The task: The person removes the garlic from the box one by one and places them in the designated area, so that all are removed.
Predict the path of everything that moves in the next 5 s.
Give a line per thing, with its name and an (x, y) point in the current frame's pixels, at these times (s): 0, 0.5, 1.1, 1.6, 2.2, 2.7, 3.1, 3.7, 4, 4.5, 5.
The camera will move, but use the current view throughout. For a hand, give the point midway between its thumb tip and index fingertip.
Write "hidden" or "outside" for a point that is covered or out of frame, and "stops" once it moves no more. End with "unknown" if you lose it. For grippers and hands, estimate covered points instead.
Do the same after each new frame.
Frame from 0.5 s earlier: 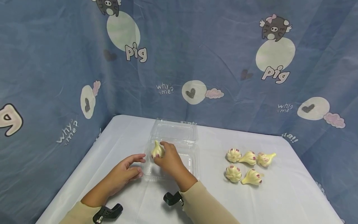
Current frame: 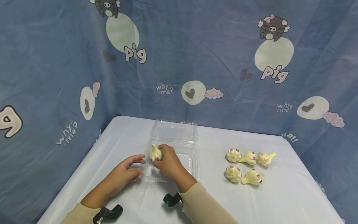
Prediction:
cream garlic bulb with purple spots: (156, 154) (154, 159) (155, 157) (157, 155) (160, 155) (164, 155) (169, 153) (177, 151) (182, 151) (193, 149) (204, 152)
right hand: (149, 154) (147, 158) (147, 156) (148, 154) (152, 154) (155, 153) (162, 150) (170, 149) (174, 148) (187, 147) (198, 150)

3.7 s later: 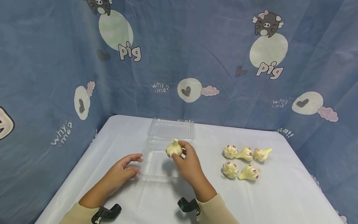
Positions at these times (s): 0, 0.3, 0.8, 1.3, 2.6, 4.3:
cream garlic bulb with purple spots: (174, 149) (178, 149) (190, 147) (201, 149) (230, 157) (270, 166)
right hand: (167, 147) (171, 146) (183, 144) (195, 148) (224, 154) (266, 163)

